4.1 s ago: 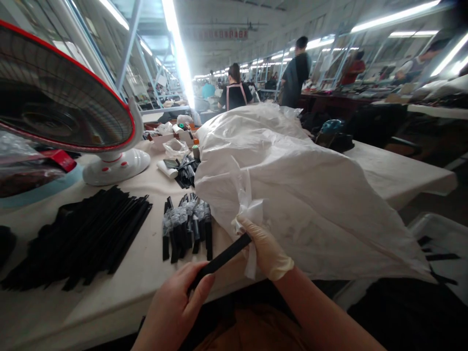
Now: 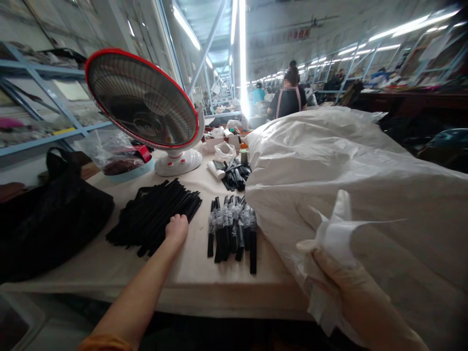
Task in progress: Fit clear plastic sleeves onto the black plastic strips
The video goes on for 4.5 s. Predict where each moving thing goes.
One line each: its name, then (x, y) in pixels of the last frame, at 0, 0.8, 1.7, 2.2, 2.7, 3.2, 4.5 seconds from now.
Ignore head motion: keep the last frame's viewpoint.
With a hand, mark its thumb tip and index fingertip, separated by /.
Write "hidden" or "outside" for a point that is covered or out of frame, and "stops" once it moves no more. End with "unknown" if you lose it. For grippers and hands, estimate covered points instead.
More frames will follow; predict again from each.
black plastic strip: hidden (202, 242) (271, 272) (274, 264) (264, 278) (271, 266) hidden
black plastic strip: hidden (199, 241) (258, 269) (252, 261) (243, 280) (248, 274) (263, 239)
bunch of clear plastic sleeves: hidden (317, 251) (325, 243) (311, 247) (299, 250) (305, 247) (291, 298)
left hand: (191, 222)/(188, 218) (211, 234)/(212, 239) (262, 287)/(259, 292) (261, 277)/(255, 256) (256, 285)/(246, 260) (263, 281)/(258, 298) (276, 238)/(269, 245)

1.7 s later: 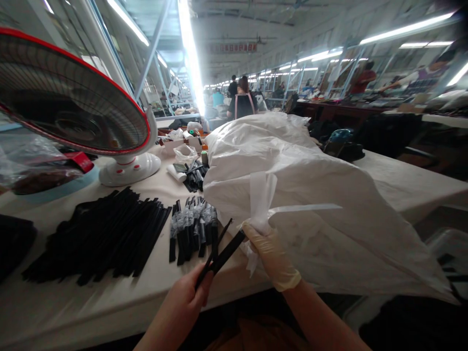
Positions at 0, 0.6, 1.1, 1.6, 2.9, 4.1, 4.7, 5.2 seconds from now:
black plastic strip: (211, 258) (204, 253) (199, 274) (201, 267) (212, 230) (196, 222) (209, 251) (215, 259)
bunch of clear plastic sleeves: (257, 222) (249, 228) (241, 232) (243, 229) (231, 272) (216, 276) (248, 231) (254, 223)
left hand: (212, 273)/(213, 279) (210, 263)/(210, 249) (208, 274)/(203, 255) (211, 267)/(211, 284) (223, 227)/(220, 235) (211, 221)/(209, 228) (204, 260)/(211, 270) (210, 274)/(217, 287)

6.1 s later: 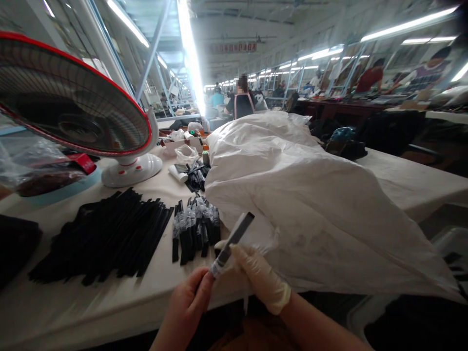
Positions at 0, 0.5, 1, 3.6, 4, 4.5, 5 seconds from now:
black plastic strip: (225, 253) (172, 231) (176, 233) hidden hidden hidden hidden
pair of black plastic strips: hidden hidden hidden (171, 256) (196, 247) (231, 236) (298, 239)
bunch of clear plastic sleeves: (252, 255) (241, 245) (238, 236) hidden hidden hidden hidden
left hand: (217, 273)/(218, 287) (183, 242)/(185, 232) (227, 243)/(227, 251) (189, 245)/(186, 244) unknown
right hand: (230, 243)/(220, 249) (233, 229)/(226, 226) (238, 224)/(226, 223) (221, 246)/(205, 250) (330, 237)/(312, 235) (316, 218)/(318, 228) (336, 249)/(334, 250)

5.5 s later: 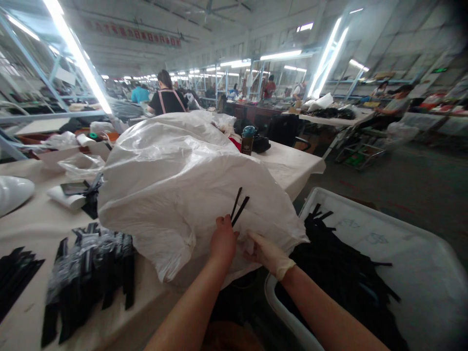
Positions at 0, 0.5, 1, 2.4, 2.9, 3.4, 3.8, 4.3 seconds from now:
pair of black plastic strips: (231, 226) (214, 226) (197, 224) (194, 274) (185, 294) (218, 279) (213, 275) (197, 273)
bunch of clear plastic sleeves: (249, 246) (244, 256) (240, 245) (231, 282) (222, 294) (225, 319) (229, 300) (237, 294)
left hand: (235, 232)/(230, 218) (219, 228)/(218, 230) (210, 222)/(207, 222) (203, 285)/(207, 278) (199, 301)/(204, 285) (226, 280)/(228, 266) (219, 284)/(219, 263) (212, 263)/(212, 275)
right hand: (247, 232)/(244, 235) (242, 238)/(238, 245) (246, 255)/(243, 255) (211, 247)/(199, 261) unknown

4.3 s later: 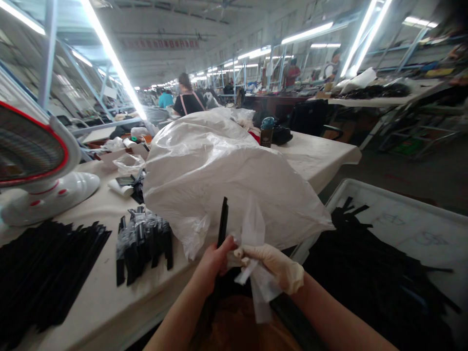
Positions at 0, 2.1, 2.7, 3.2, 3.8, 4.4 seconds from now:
pair of black plastic strips: (220, 245) (263, 264) (250, 260) (222, 260) (219, 254) (253, 290)
bunch of clear plastic sleeves: (254, 261) (269, 262) (311, 265) (319, 264) (255, 275) (268, 301)
left hand: (233, 238)/(233, 248) (259, 267)/(266, 268) (259, 252)/(257, 245) (237, 245)/(232, 250) (234, 251)/(230, 247) (264, 307)/(266, 304)
right hand: (238, 248)/(236, 252) (259, 233)/(255, 244) (304, 248)/(303, 242) (305, 243)/(301, 240) (243, 290)/(236, 282) (264, 269)/(257, 292)

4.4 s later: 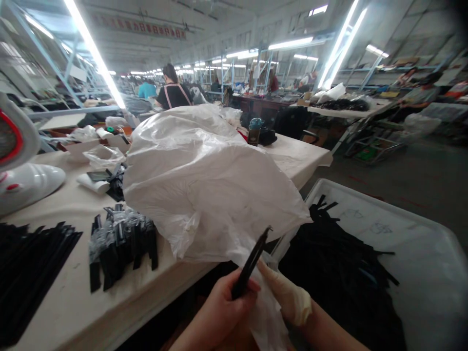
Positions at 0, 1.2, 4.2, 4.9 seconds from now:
pair of black plastic strips: (243, 279) (222, 269) (58, 226) (86, 213)
bunch of clear plastic sleeves: (257, 288) (284, 269) (149, 250) (142, 233)
left hand: (254, 294)/(255, 290) (230, 271)/(237, 260) (83, 214)/(83, 224) (104, 204)/(109, 213)
right hand: (254, 259)/(247, 281) (274, 269)/(269, 270) (129, 273)/(124, 268) (127, 251)/(138, 248)

